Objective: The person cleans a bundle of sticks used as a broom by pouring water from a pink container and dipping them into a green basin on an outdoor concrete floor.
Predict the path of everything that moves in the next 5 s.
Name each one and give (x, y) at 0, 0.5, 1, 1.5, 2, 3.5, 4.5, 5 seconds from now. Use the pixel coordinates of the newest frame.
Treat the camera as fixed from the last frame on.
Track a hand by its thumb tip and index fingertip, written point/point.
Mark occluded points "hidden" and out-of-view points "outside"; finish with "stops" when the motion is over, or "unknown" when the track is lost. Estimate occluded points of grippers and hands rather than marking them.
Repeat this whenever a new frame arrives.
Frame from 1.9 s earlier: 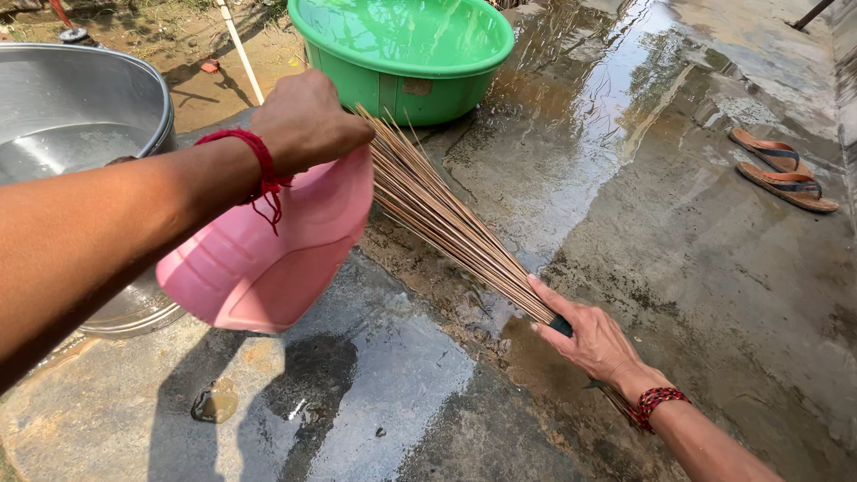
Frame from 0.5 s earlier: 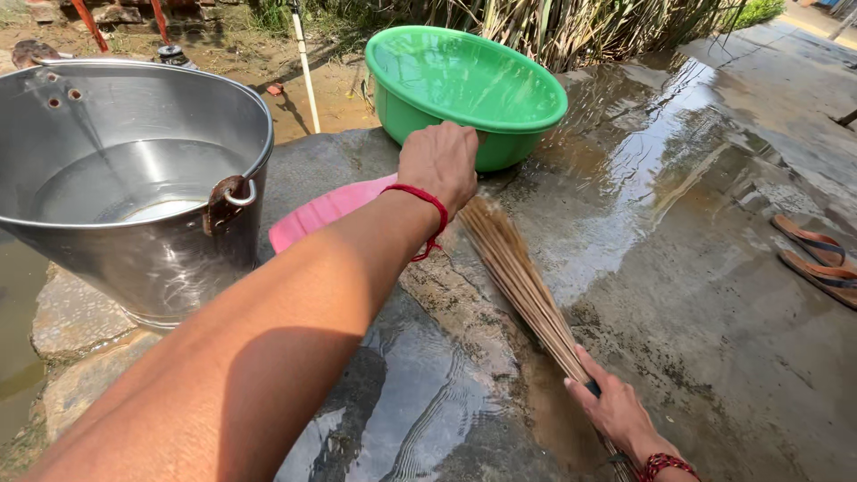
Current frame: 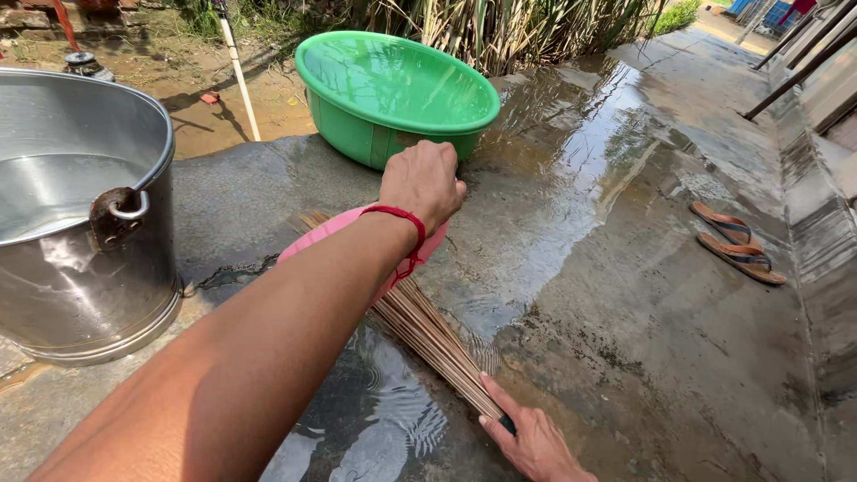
pink plastic jug: (368, 248) (438, 258) (502, 250) (456, 204) (501, 239) (493, 257) (529, 268) (503, 248)
stick broom: (439, 348) (474, 345) (659, 401) (451, 296) (614, 399) (565, 378) (636, 395) (465, 297)
left hand: (460, 185)/(440, 175) (480, 172)/(451, 182) (545, 176)/(537, 184) (514, 151)/(504, 170) (556, 198)/(550, 199) (551, 229)/(540, 227) (576, 239)/(564, 238) (555, 229)/(544, 225)
right hand: (488, 420)/(490, 376) (486, 386)/(502, 349) (632, 399)/(651, 409) (465, 346)/(482, 310) (584, 383)/(602, 389) (553, 398)/(584, 381) (599, 385)/(625, 391) (507, 364)/(514, 330)

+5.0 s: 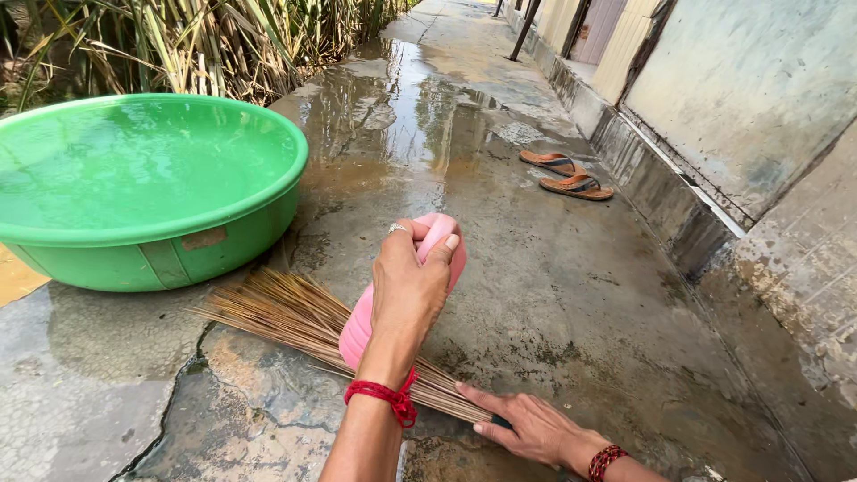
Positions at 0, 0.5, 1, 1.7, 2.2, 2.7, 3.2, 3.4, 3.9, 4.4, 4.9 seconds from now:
pink plastic jug: (399, 295) (404, 305) (428, 311) (435, 332) (403, 355) (352, 344) (274, 351) (231, 345) (166, 331) (184, 319) (211, 321)
stick broom: (382, 368) (490, 334) (581, 347) (477, 378) (499, 402) outside (441, 375) (313, 438) outside (136, 456) (423, 350)
left hand: (450, 237)/(431, 235) (446, 242)/(430, 243) (458, 249)/(440, 253) (470, 261)/(447, 266) (436, 248)/(418, 266) (382, 239)/(364, 252) (294, 247)/(273, 258) (247, 237)/(228, 250) (208, 208)/(187, 222) (169, 197)/(144, 208) (197, 212)/(171, 219)
right hand: (477, 419)/(459, 369) (478, 354)/(497, 317) (573, 365)/(595, 342) (499, 428)/(504, 377) (475, 430)/(512, 398) outside (432, 406)/(455, 360) outside/(341, 419) outside outside/(169, 454) (449, 391)/(442, 338)

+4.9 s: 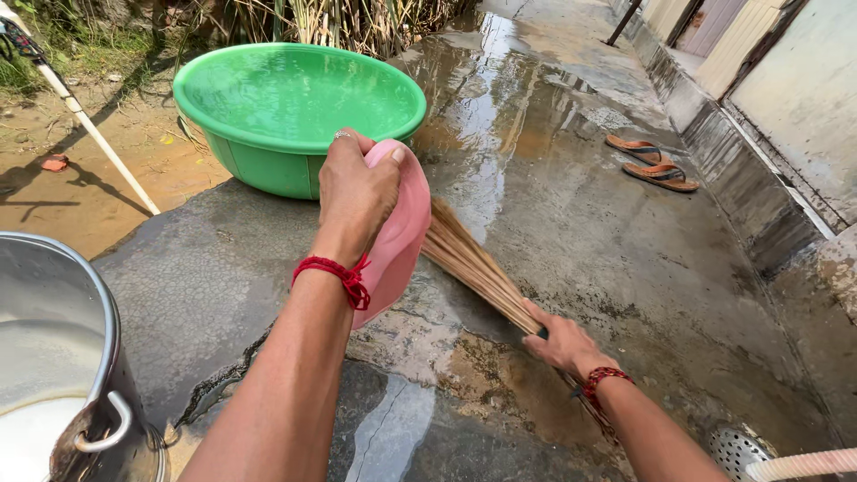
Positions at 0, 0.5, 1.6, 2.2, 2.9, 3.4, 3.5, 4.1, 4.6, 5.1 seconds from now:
pink plastic jug: (388, 237) (442, 242) (502, 244) (525, 262) (514, 282) (493, 278) (491, 273) (510, 268) (548, 273) (515, 242)
stick broom: (509, 303) (477, 325) (506, 280) (632, 348) (624, 381) (478, 341) (479, 334) (577, 348) (614, 346) (522, 300)
left hand: (397, 154)/(373, 157) (482, 178)/(457, 180) (527, 193)/(511, 191) (547, 208)/(531, 204) (546, 220)/(526, 216) (523, 218)/(502, 213) (522, 216)/(501, 211) (541, 210)/(520, 204) (577, 214)/(555, 208) (541, 179)/(523, 176)
right hand: (528, 340)/(526, 297) (524, 375)/(518, 323) (540, 320)/(540, 284) (607, 346)/(637, 342) (604, 383)/(653, 386) (532, 396)/(524, 343) (543, 389)/(533, 343) (564, 358)/(589, 338) (617, 371)/(635, 340) (510, 320)/(536, 289)

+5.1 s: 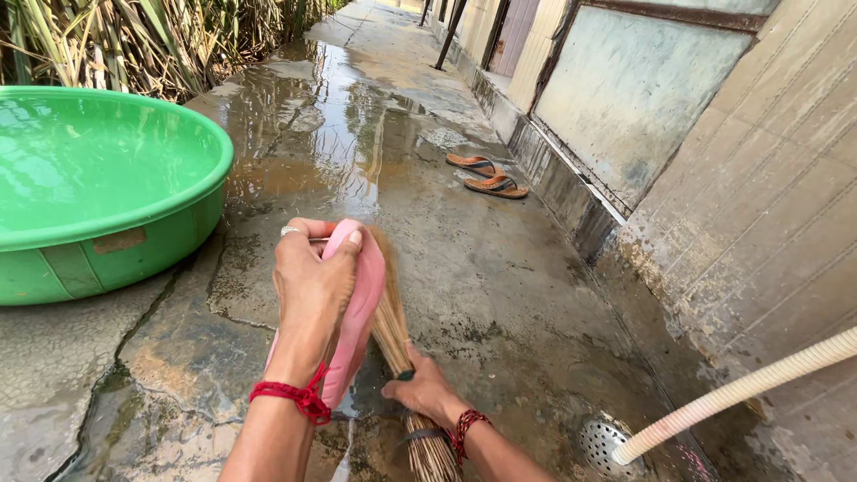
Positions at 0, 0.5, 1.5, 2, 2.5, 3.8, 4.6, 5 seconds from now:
pink plastic jug: (344, 319) (315, 253) (412, 221) (386, 230) (337, 257) (132, 274) hidden hidden
stick broom: (398, 355) (481, 310) (488, 284) (457, 285) (389, 298) (318, 234) stops
left hand: (355, 233)/(335, 232) (321, 197)/(307, 183) (423, 176)/(412, 167) (397, 186)/(387, 175) (347, 206)/(333, 194) (132, 167)/(94, 166) unknown
right hand: (383, 392)/(408, 340) (461, 325)/(490, 309) (470, 299)/(484, 291) (434, 298)/(451, 301) (409, 340)/(396, 303) (183, 252)/(169, 235) unknown

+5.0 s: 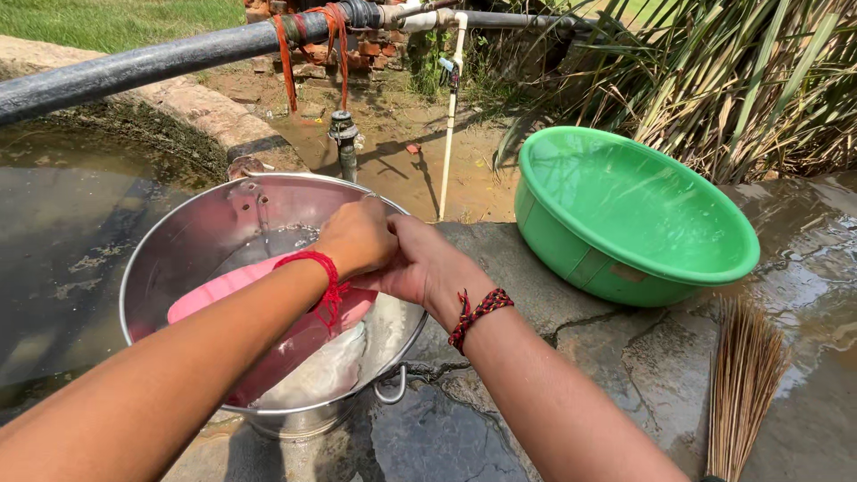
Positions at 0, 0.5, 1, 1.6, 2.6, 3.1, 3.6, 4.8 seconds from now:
pink plastic jug: (268, 321) (286, 313) (311, 253) (649, 177) (728, 347) (749, 385) (826, 466) outside
stick broom: (737, 415) (737, 415) (737, 415) (737, 415) (737, 415) (748, 443) outside outside
left hand: (387, 235)/(371, 226) (389, 257)/(370, 262) (343, 154)/(313, 158) (763, 20)/(709, 26) outside/(829, 322) outside/(837, 365) outside outside
right hand: (373, 219)/(344, 225) (372, 246)/(359, 247) (337, 133)/(317, 143) (824, 12)/(772, 23) (710, 405)/(734, 420) outside outside outside

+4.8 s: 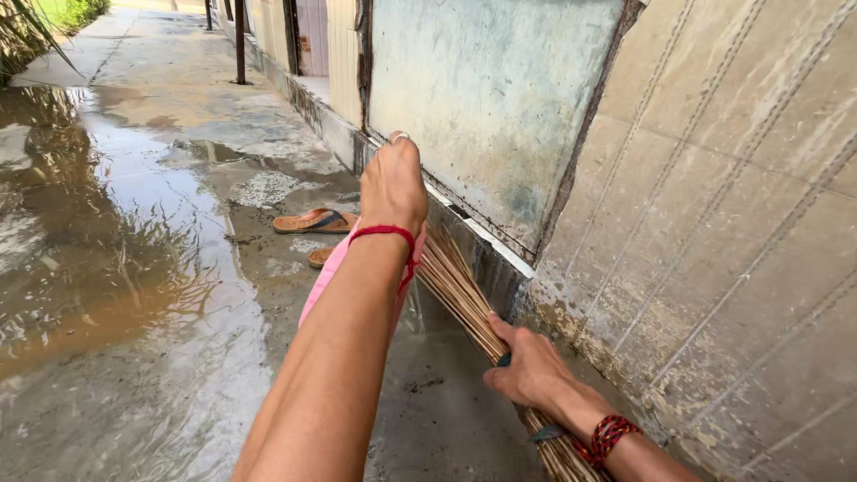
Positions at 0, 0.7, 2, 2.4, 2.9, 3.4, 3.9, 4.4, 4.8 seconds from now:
pink plastic jug: (364, 281) (326, 315) (430, 246) (481, 171) (481, 219) (439, 293) (376, 345) (237, 361) (38, 406)
stick broom: (490, 341) (462, 389) (596, 375) (644, 329) (691, 314) (602, 407) (495, 477) outside outside
left hand: (401, 162)/(400, 154) (346, 217)/(324, 218) (505, 143)/(498, 124) (580, 150)/(603, 128) (514, 139)/(512, 122) (448, 189)/(435, 187) (389, 241)/(377, 238) (254, 252)/(228, 252) (49, 274)/(7, 277)
right hand: (486, 382)/(495, 318) (454, 422)/(475, 374) (639, 444)/(599, 360) (678, 384)/(600, 322) (649, 355)/(625, 286) (570, 428)/(560, 353) (481, 467)/(481, 392) (338, 473)/(354, 408) outside/(274, 462)

